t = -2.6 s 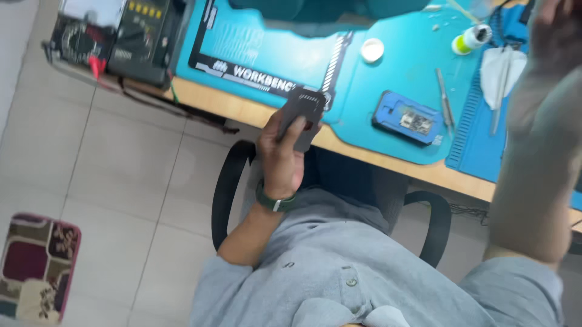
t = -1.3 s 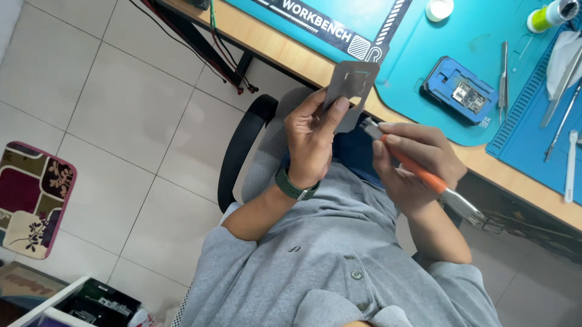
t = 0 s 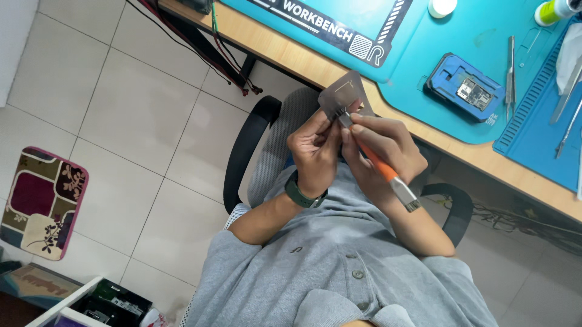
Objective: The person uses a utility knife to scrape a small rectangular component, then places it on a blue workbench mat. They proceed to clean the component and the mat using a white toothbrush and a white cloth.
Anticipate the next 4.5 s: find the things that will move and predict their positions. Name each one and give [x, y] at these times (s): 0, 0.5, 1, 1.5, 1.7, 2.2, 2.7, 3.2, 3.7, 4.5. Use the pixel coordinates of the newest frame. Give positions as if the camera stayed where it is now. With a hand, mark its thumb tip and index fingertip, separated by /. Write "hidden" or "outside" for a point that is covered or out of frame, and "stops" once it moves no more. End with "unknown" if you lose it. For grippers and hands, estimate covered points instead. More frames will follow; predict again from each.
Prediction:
gray metal stencil plate: [346, 102] [346, 102] [312, 93] [282, 88] [285, 92] [287, 95] [295, 102] [294, 101] [297, 104] [308, 102]
orange-handled double-ended brush: [377, 162] [431, 118] [424, 130] [381, 109] [379, 102] [420, 118] [375, 141] [357, 147] [348, 158] [410, 120]
left hand: [346, 116]/[339, 92] [342, 112]/[334, 88] [308, 108]/[278, 83] [282, 107]/[243, 82] [285, 109]/[243, 85] [285, 110]/[271, 92] [303, 117]/[293, 104] [302, 118]/[293, 107] [307, 118]/[299, 106] [308, 117]/[279, 84]
right hand: [350, 117]/[358, 120] [385, 96]/[387, 100] [385, 111]/[387, 108] [326, 103]/[369, 52] [313, 95]/[343, 50] [405, 91]/[384, 102] [330, 118]/[341, 112] [313, 127]/[315, 130] [318, 124]/[319, 125] [362, 117]/[387, 114]

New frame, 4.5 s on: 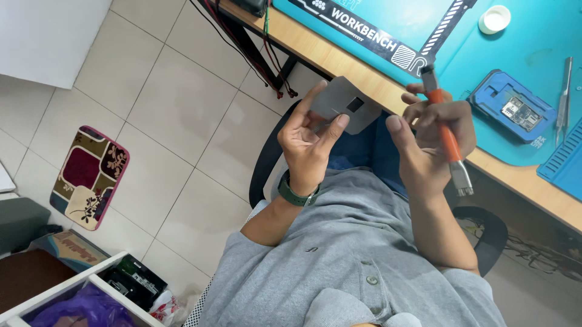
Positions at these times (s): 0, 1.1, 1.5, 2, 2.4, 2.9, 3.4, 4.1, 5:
gray metal stencil plate: [346, 105] [362, 108] [357, 79] [387, 97] [374, 91] [378, 92] [383, 92] [402, 90] [424, 88]
orange-handled double-ended brush: [446, 130] [427, 120] [435, 129] [431, 129] [459, 125] [483, 123] [489, 121] [438, 130] [511, 117]
left hand: [344, 119]/[320, 86] [342, 115]/[322, 90] [337, 110]/[332, 104] [358, 123]/[353, 134] [349, 128]/[346, 139] [351, 130]/[351, 141] [353, 130]/[356, 130] [367, 128]/[367, 138] [363, 127]/[357, 127]
right hand: [398, 122]/[423, 122] [365, 122]/[412, 117] [385, 114]/[436, 114] [373, 109]/[419, 112] [423, 106]/[460, 116] [444, 101]/[480, 117] [455, 100]/[492, 113] [380, 106]/[431, 113] [461, 88]/[507, 107]

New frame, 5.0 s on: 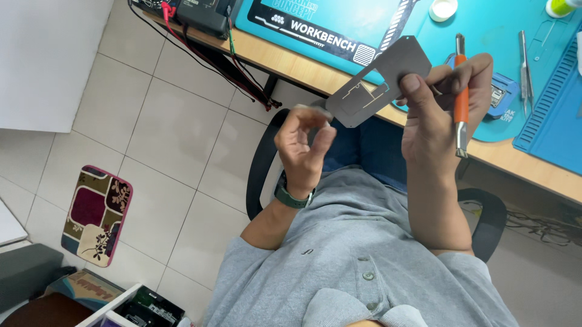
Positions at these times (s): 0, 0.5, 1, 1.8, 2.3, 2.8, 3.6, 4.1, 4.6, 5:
gray metal stencil plate: [378, 82] [385, 73] [365, 88] [376, 85] [375, 103] [369, 108] [337, 102] [350, 109] [357, 107] [352, 109]
orange-handled double-ended brush: [461, 96] [413, 115] [508, 89] [442, 112] [448, 93] [475, 98] [458, 132] [451, 146] [403, 154] [490, 137]
left hand: [326, 127]/[325, 128] [343, 113]/[343, 117] [335, 128]/[332, 135] [339, 119]/[336, 123] [337, 127]/[336, 136] [327, 122]/[322, 131] [339, 118]/[338, 99] [347, 119]/[358, 90] [352, 121]/[363, 101] [344, 121]/[346, 90]
right hand: [411, 77]/[457, 87] [363, 100]/[409, 94] [470, 44]/[498, 75] [392, 98]/[431, 101] [394, 81]/[432, 88] [441, 79]/[478, 91] [498, 148]/[454, 101] [410, 117]/[451, 118] [385, 114]/[400, 116] [451, 116]/[444, 112]

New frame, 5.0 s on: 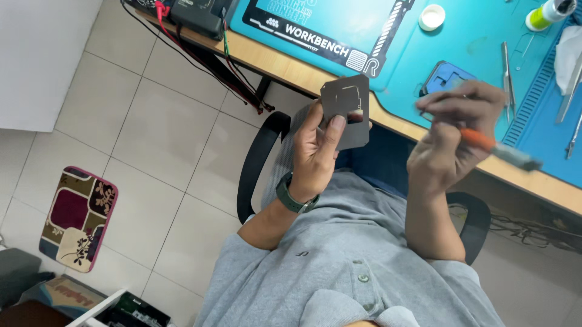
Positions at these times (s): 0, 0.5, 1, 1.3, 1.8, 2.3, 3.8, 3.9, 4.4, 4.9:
gray metal stencil plate: [346, 111] [373, 115] [371, 118] [367, 127] [368, 125] [382, 115] [500, 127] [502, 128] [476, 150] [467, 138]
orange-handled double-ended brush: [477, 139] [423, 124] [421, 125] [526, 108] [547, 97] [503, 108] [545, 178] [549, 179] [533, 204] [546, 207]
left hand: [338, 123]/[340, 93] [361, 142]/[337, 104] [358, 143]/[326, 116] [358, 153]/[322, 130] [356, 149]/[318, 132] [368, 136]/[327, 120] [344, 149]/[357, 129] [351, 160]/[364, 139] [486, 150]/[492, 136] [453, 135]/[444, 136]
right hand: [441, 118]/[434, 115] [384, 111]/[386, 115] [384, 121]/[386, 110] [477, 83]/[479, 102] [486, 70]/[489, 74] [464, 79]/[461, 94] [527, 142]/[537, 143] [528, 144]/[538, 145] [502, 160]/[515, 166] [537, 178]/[525, 170]

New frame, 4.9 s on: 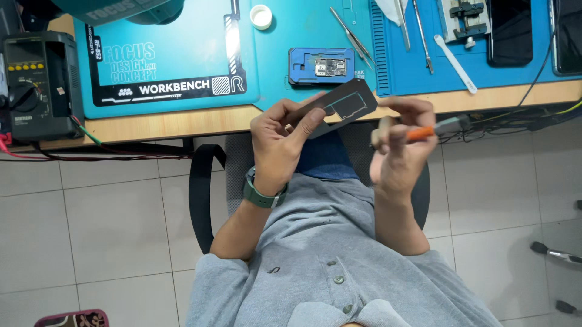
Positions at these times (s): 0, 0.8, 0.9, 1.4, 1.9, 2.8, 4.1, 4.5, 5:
gray metal stencil plate: [334, 109] [378, 144] [382, 142] [388, 123] [368, 109] [352, 115] [341, 106] [433, 97] [349, 122]
orange-handled double-ended brush: [420, 134] [433, 154] [443, 157] [451, 144] [430, 131] [422, 109] [400, 144] [471, 147] [402, 154]
left hand: [322, 113]/[316, 117] [368, 146]/[361, 149] [364, 144]/[357, 146] [357, 137]/[340, 103] [339, 128]/[307, 119] [324, 130]/[284, 125] [311, 116]/[294, 97] [276, 158]/[256, 156] [324, 145]/[309, 117]
right hand: [398, 116]/[392, 110] [374, 143]/[407, 98] [383, 139]/[414, 101] [397, 112]/[434, 88] [383, 108]/[419, 83] [364, 102]/[399, 55] [350, 130]/[384, 96] [420, 127]/[466, 97] [351, 146]/[381, 115]

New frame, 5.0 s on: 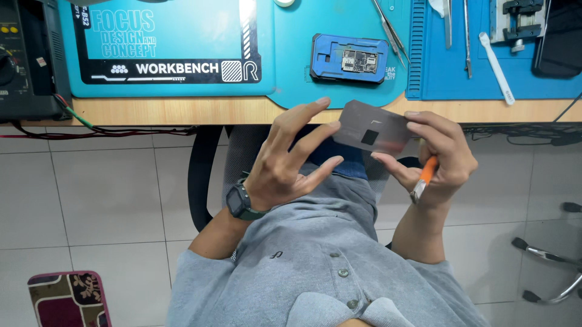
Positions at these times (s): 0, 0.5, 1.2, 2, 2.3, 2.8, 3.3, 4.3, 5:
gray metal stencil plate: [373, 129] [362, 62] [352, 52] [348, 56] [348, 54] [353, 49] [352, 44] [352, 62] [353, 65]
orange-handled double-ended brush: [427, 173] [423, 91] [406, 73] [405, 77] [404, 74] [403, 71] [435, 103] [415, 110] [399, 104]
left hand: [343, 154]/[333, 126] [342, 92]/[347, 34] [328, 64]/[333, 25] [324, 69]/[329, 22] [328, 66]/[333, 34] [331, 60]/[331, 47] [341, 63]/[343, 47] [353, 78]/[370, 51] [350, 75]/[349, 54]
right hand: [371, 155]/[410, 126] [367, 93]/[394, 41] [360, 78]/[375, 31] [360, 86]/[371, 42] [358, 85]/[374, 39] [357, 83]/[378, 32] [394, 109]/[421, 66] [387, 96]/[400, 75] [371, 96]/[380, 69]

